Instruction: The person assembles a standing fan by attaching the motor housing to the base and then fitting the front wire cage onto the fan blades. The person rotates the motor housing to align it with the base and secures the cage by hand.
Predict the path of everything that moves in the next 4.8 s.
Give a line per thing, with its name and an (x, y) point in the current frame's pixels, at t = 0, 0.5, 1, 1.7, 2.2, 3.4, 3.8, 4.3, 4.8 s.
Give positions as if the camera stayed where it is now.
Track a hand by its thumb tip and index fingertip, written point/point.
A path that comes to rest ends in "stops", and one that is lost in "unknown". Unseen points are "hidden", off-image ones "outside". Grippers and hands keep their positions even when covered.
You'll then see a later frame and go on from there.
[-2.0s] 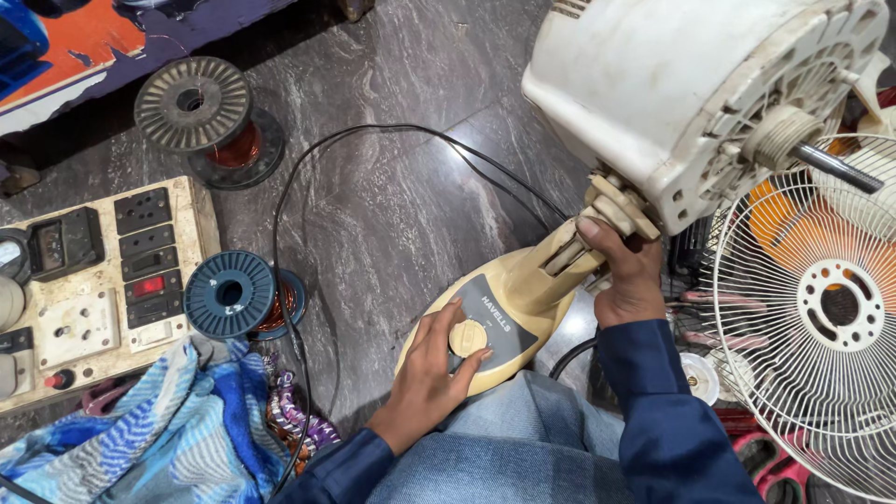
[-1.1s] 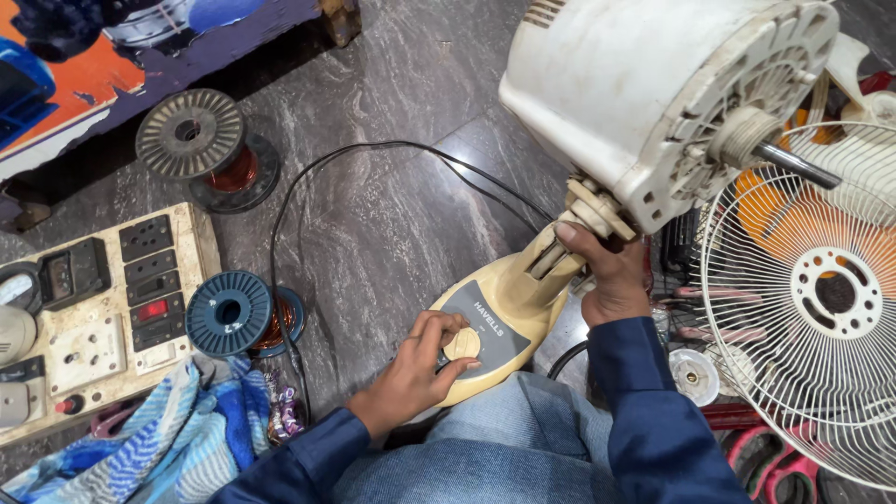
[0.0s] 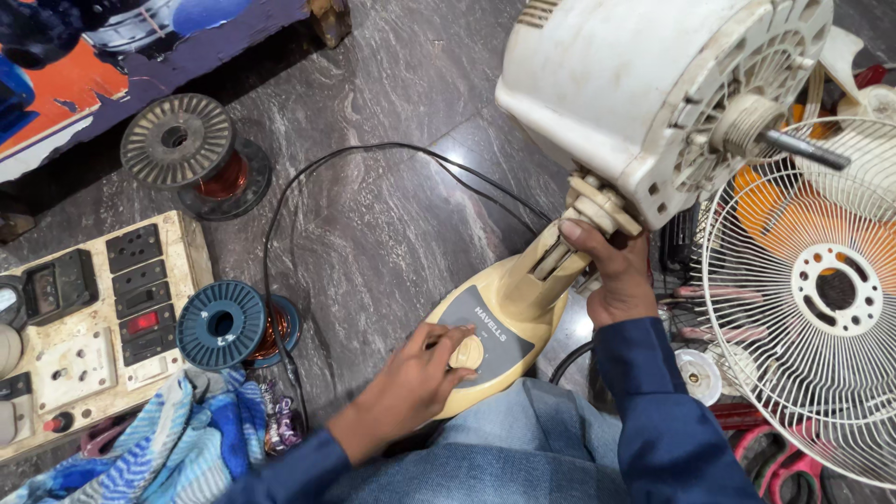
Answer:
white and cream Havells fan body: (608, 165) (638, 171) (585, 167) (590, 169) (586, 168) (584, 174) stops
left hand: (472, 381)/(467, 335) (486, 343)/(461, 306) (483, 340)/(444, 340) (470, 361)/(440, 346) (443, 331)/(433, 303) (482, 355)/(458, 318) (483, 368)/(439, 322) (482, 367)/(448, 328) (483, 367)/(451, 329)
right hand: (569, 236)/(600, 187) (596, 231)/(618, 193) (549, 231)/(576, 187) (549, 238)/(582, 191) (551, 236)/(580, 186) (571, 241)/(559, 205) (569, 240)/(561, 200) stops

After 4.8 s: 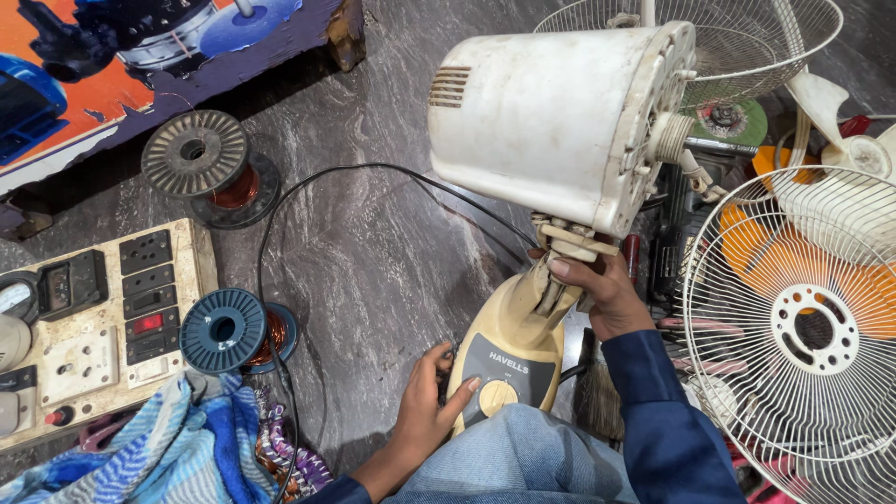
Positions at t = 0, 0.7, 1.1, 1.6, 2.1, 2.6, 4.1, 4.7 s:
left hand: (474, 383)/(445, 345) (453, 250)/(385, 206) (467, 167)/(424, 140) stops
right hand: (555, 269)/(555, 227) (555, 267)/(551, 226) (556, 267)/(551, 228) (557, 268)/(551, 228) (557, 268)/(556, 227) (559, 268)/(566, 229) (564, 269)/(574, 230) (565, 270)/(573, 232)

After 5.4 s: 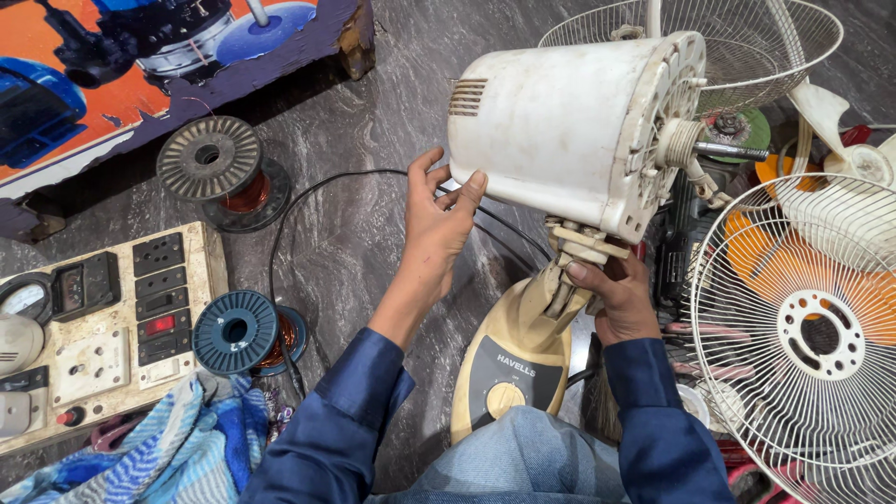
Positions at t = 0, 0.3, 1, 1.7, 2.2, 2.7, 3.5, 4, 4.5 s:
left hand: (485, 175)/(439, 150) (488, 218)/(430, 191) (549, 346)/(530, 302) (602, 437)/(603, 406) (526, 373)/(524, 362) (491, 202)/(431, 136) (515, 168)/(443, 121) (537, 157)/(471, 84) (608, 122)/(479, 52)
right hand: (573, 273)/(582, 237) (572, 273)/(582, 235) (572, 275)/(583, 236) (573, 273)/(584, 233) (574, 272)/(580, 238) (573, 274)/(580, 238) (569, 279)/(593, 226) (567, 277)/(649, 210) (583, 273)/(631, 204)

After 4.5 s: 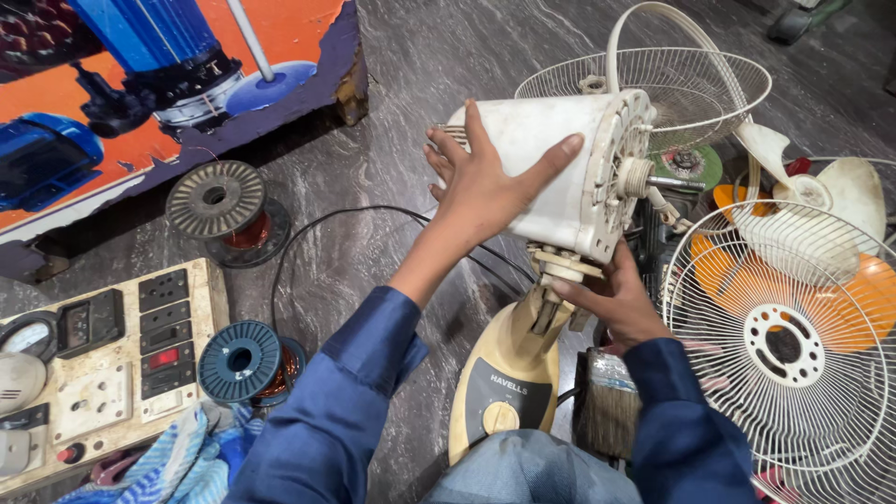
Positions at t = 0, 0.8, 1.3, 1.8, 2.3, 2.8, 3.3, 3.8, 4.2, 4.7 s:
left hand: (573, 157)/(465, 103) (613, 178)/(604, 59) (617, 170)/(612, 60) (615, 166)/(606, 65) (610, 168)/(607, 88) (612, 173)/(598, 108) (603, 176)/(583, 118) (607, 181)/(582, 128) (614, 179)/(589, 121) (506, 275)/(478, 231)
right hand: (564, 289)/(602, 227) (617, 232)/(605, 234) (606, 237)/(599, 230) (609, 240)/(610, 240) (611, 239)/(611, 233) (613, 247)/(609, 228) (611, 257)/(608, 231) (618, 259)/(613, 238) (621, 255)/(623, 240) (623, 264)/(616, 233)

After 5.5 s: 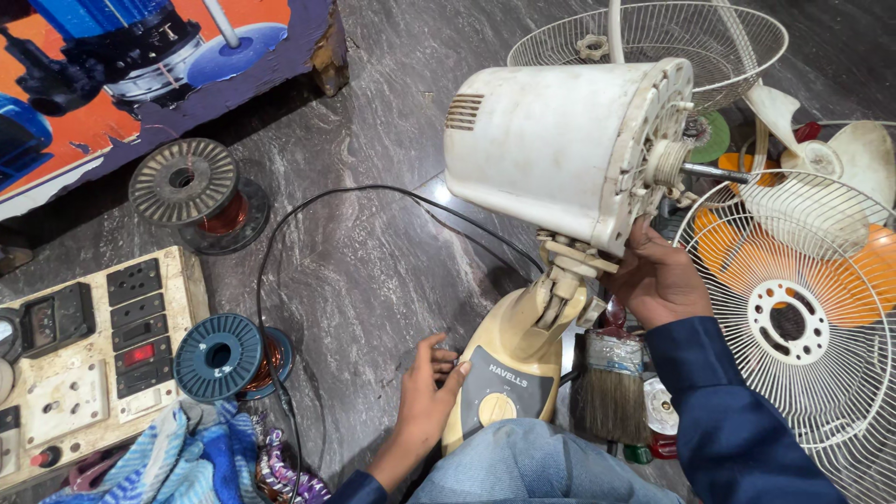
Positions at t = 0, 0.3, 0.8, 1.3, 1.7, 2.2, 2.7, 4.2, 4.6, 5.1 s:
left hand: (467, 366)/(446, 336) (470, 384)/(428, 338) (474, 397)/(439, 342) (474, 396)/(442, 343) (472, 394)/(443, 344) (473, 393)/(447, 346) (473, 393)/(448, 346) (475, 395)/(450, 347) (499, 275)/(424, 213) (550, 118)/(467, 82)

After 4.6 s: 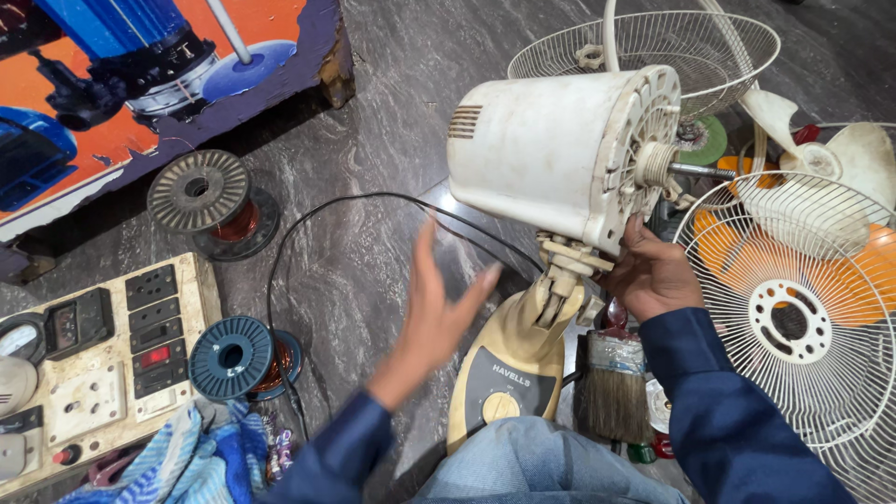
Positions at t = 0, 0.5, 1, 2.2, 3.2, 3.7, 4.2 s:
white and cream Havells fan body: (575, 228) (573, 231) (579, 237) (577, 245) stops
left hand: (497, 273)/(425, 215) (541, 123)/(464, 90) (473, 103)/(486, 96) (472, 109)/(496, 108) (470, 115)/(496, 109) stops
right hand: (628, 233)/(617, 215) (625, 243)/(620, 215) (628, 250)/(630, 219) (530, 309)/(553, 261) (533, 314)/(545, 261) stops

